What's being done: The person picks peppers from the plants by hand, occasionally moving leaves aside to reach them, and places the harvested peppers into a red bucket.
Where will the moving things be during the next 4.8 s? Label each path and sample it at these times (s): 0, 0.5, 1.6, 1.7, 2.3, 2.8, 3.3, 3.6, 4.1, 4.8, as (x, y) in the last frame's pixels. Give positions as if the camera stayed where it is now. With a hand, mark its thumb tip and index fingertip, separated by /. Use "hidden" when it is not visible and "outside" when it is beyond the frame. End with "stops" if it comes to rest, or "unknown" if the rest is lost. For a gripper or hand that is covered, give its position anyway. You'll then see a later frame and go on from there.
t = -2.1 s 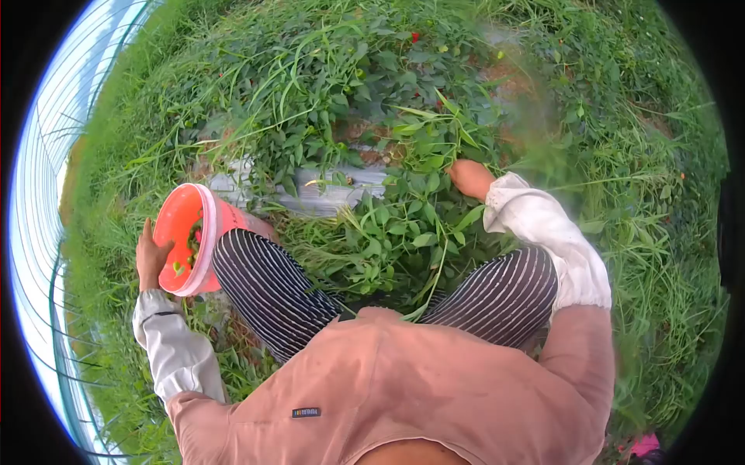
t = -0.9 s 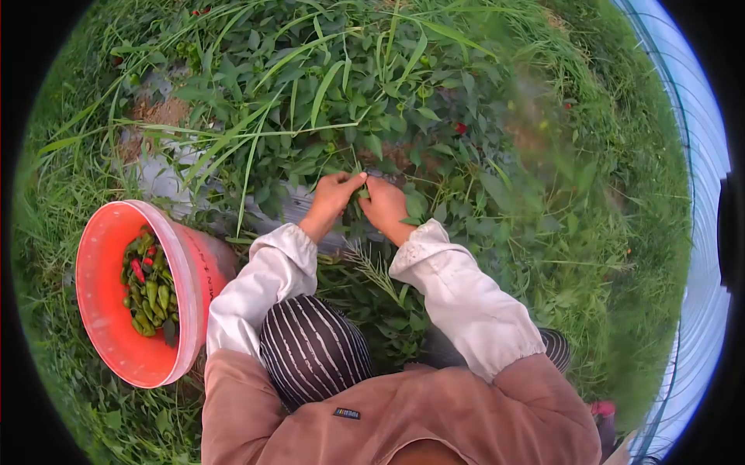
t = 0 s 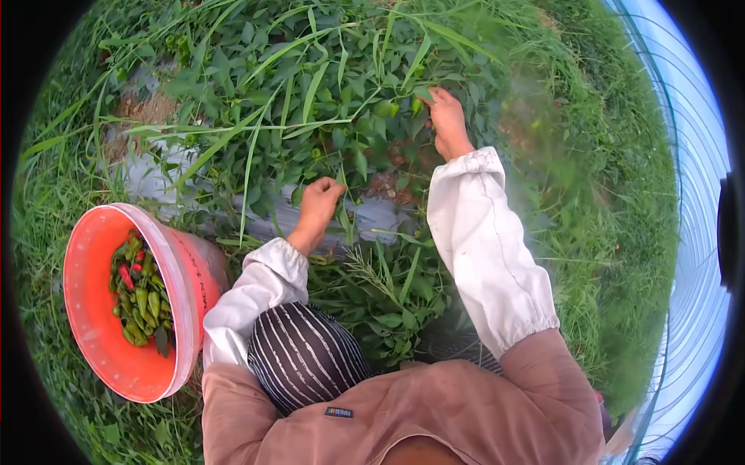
small green pepper: (417, 106) (449, 158) (324, 165) (339, 172) (346, 197) (140, 298) hidden hidden hidden hidden
leafy pepper branch: (347, 163) (341, 165) (326, 178) (332, 179) (337, 180) (339, 180) (333, 178) (328, 181) (278, 202) (235, 194)
handful of green peppers: hidden hidden hidden hidden hidden hidden hidden hidden (386, 194) (364, 173)
left hand: (341, 188)/(339, 195) (338, 188)/(338, 195) (335, 193)/(338, 190) (341, 195)/(345, 193) (333, 190)/(342, 192) (347, 188)/(351, 203) (343, 195)/(355, 200) (341, 196)/(349, 206) (254, 165)/(265, 187) (204, 174)/(214, 187)
right hand: (420, 95)/(420, 91) (470, 134)/(471, 146) (329, 176)/(334, 160) (340, 183)/(341, 167) (350, 205)/(349, 193) (147, 310)/(151, 279) (310, 132)/(311, 126) (318, 111)/(326, 118) (370, 176)/(366, 176) (308, 132)/(311, 108)

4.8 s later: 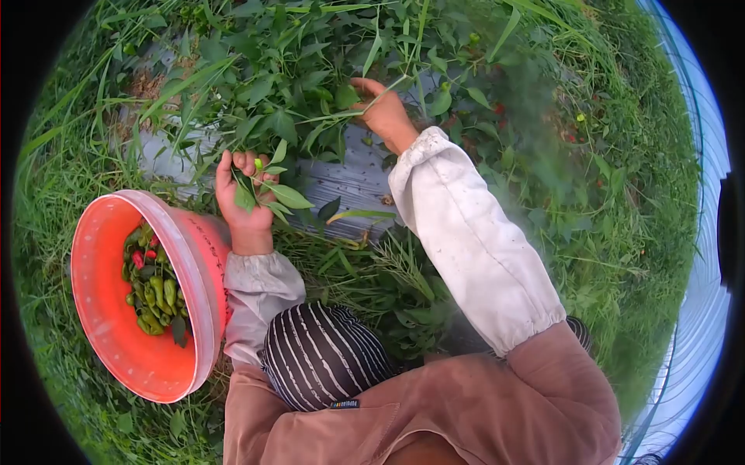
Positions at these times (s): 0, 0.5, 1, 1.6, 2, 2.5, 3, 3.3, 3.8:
leafy pepper branch: (261, 177) (258, 185) (265, 188) (283, 201) (279, 203) (263, 197) (267, 200) (269, 208) (260, 198)
handful of green peppers: (410, 158) (391, 138) hidden hidden hidden hidden hidden hidden hidden
handful of green peppers: hidden hidden hidden (350, 122) (351, 177) (356, 160) (360, 150) (294, 182) hidden
left hand: (224, 154)/(236, 169) (222, 163)/(234, 178) (230, 163)/(243, 177) (252, 168)/(266, 190) (247, 168)/(260, 192) (227, 171)/(241, 191) (231, 173)/(245, 193) (239, 174)/(252, 191) (224, 173)/(237, 191)
right hand: (344, 107)/(348, 81) (383, 115)/(361, 126) (270, 121)/(271, 126) (340, 108)/(341, 121) (329, 158)/(329, 166) (324, 127)/(329, 110) (352, 132)/(355, 143) (289, 143)/(274, 157) (369, 139)/(367, 137)

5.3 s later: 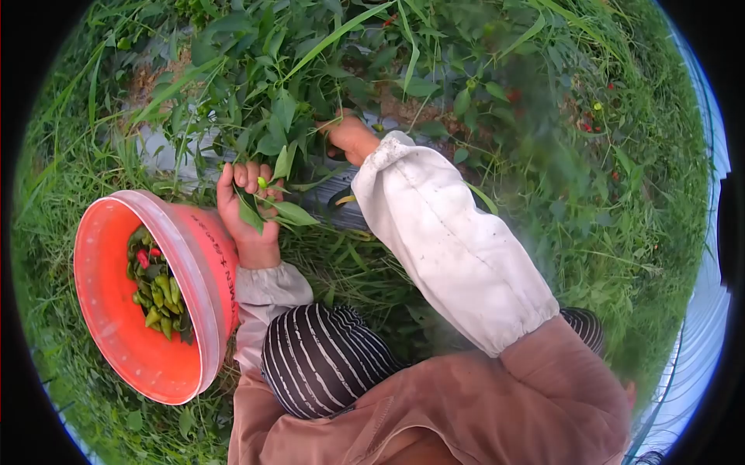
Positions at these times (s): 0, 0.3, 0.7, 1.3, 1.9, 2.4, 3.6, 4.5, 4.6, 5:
leafy pepper branch: (263, 192) (272, 194) (265, 193) (268, 193) (279, 190) (280, 194) hidden hidden hidden hidden
handful of green peppers: hidden (378, 164) (353, 148) (386, 216) hidden hidden hidden hidden hidden hidden
slim red pepper: hidden hidden hidden hidden (513, 95) (513, 95) (525, 200) (544, 216) (552, 217) (610, 226)
pointed green pepper: hidden hidden hidden hidden hidden hidden (516, 94) (503, 109) (517, 117) (547, 164)
left hand: (227, 166)/(239, 186) (239, 165)/(251, 185) (228, 166)/(243, 179) (236, 168)/(246, 180) (250, 167)/(260, 180) (252, 169)/(262, 183) (293, 126)/(291, 99) (543, 155)/(545, 150) (549, 167)/(552, 161) (522, 198)/(537, 191)
right hand: (310, 124)/(310, 122) (365, 126)/(356, 136) (343, 156)/(343, 157) (373, 225)/(378, 216) (176, 370)/(157, 340) (512, 98)/(507, 98) (532, 174)/(520, 176) (542, 189)/(533, 185) (542, 189)/(532, 188) (589, 198)/(600, 183)

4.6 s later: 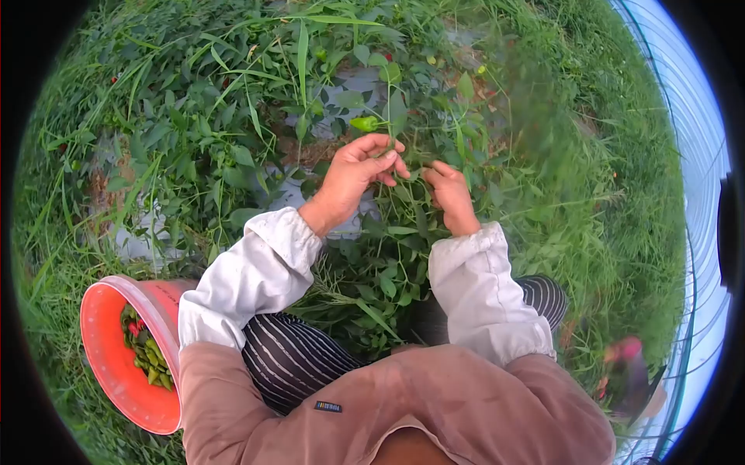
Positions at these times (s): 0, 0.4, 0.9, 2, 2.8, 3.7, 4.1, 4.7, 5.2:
pointed green pepper: (364, 123) (402, 150) (410, 192) hidden hidden hidden hidden hidden hidden
pepper branch with red fruit: hidden hidden hidden hidden hidden (363, 121) (349, 136) (346, 127) (330, 116)
handful of red peppers: (398, 108) (398, 108) (398, 108) hidden hidden (366, 138) (373, 156) (396, 166) (376, 145)
left hand: (392, 154)/(399, 147) (388, 190)/(399, 179) (392, 211)/(395, 203) (386, 244)/(391, 240) (367, 215)/(374, 211) (406, 162)/(409, 158) (404, 198)/(419, 177) (374, 155)/(375, 146) (365, 129)/(371, 124)
right hand: (424, 173)/(418, 175) (408, 166)/(425, 145) (409, 201)/(408, 183) (377, 114)/(383, 102) (379, 85)/(364, 92) (394, 172)/(390, 175) (390, 143)/(384, 132) (398, 136)/(400, 128) (403, 146)/(392, 132)

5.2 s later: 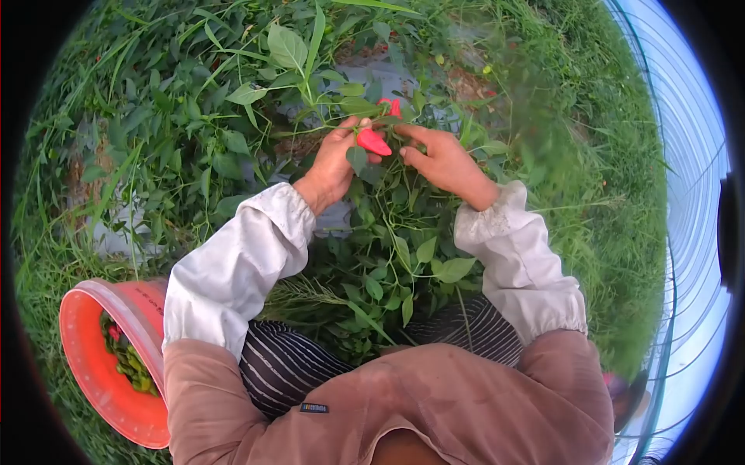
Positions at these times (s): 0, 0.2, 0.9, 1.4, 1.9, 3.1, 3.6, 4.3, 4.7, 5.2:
handful of red peppers: (375, 141) (378, 147) (391, 140) (390, 153) (176, 309) hidden hidden hidden hidden hidden
left hand: (370, 124)/(374, 118) (371, 130)/(380, 128) (370, 134)/(380, 127) (376, 134)/(383, 138) (377, 169)/(391, 148) (367, 152)/(380, 134) (394, 91)/(394, 89) (310, 122)/(312, 116) (301, 129)/(307, 119) (316, 139)/(317, 133)
right hand: (409, 145)/(398, 129) (436, 80)/(429, 74) (400, 140)/(399, 132) (394, 157)/(398, 136) (169, 318)/(197, 307) (425, 95)/(429, 89) (387, 144)/(385, 139) (406, 75)/(403, 58) (433, 73)/(431, 73) (353, 63)/(364, 68)

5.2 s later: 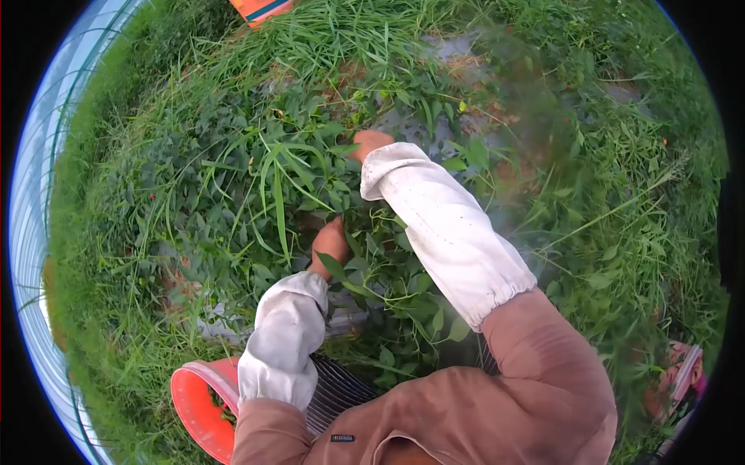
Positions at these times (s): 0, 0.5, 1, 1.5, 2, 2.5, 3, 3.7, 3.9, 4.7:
handful of green and red peppers: hidden (382, 132) (372, 167) (363, 202) (376, 160) (256, 265) hidden hidden hidden hidden
left hand: (341, 232)/(342, 224) (345, 234)/(346, 225) (351, 227)/(351, 222) (351, 190)/(360, 203) (356, 207)/(354, 214) (355, 207)/(354, 213) (342, 209)/(352, 213) (358, 208)/(361, 216) (363, 212)/(364, 217) (367, 213)/(370, 217)
right hand: (344, 153)/(359, 149) (372, 124)/(371, 130) (336, 163)/(329, 155) (363, 207)/(363, 194) (361, 156)/(368, 160) (242, 270)/(243, 265) (309, 159)/(308, 164) (374, 151)/(371, 155) (355, 154)/(358, 150) (337, 160)/(342, 143)

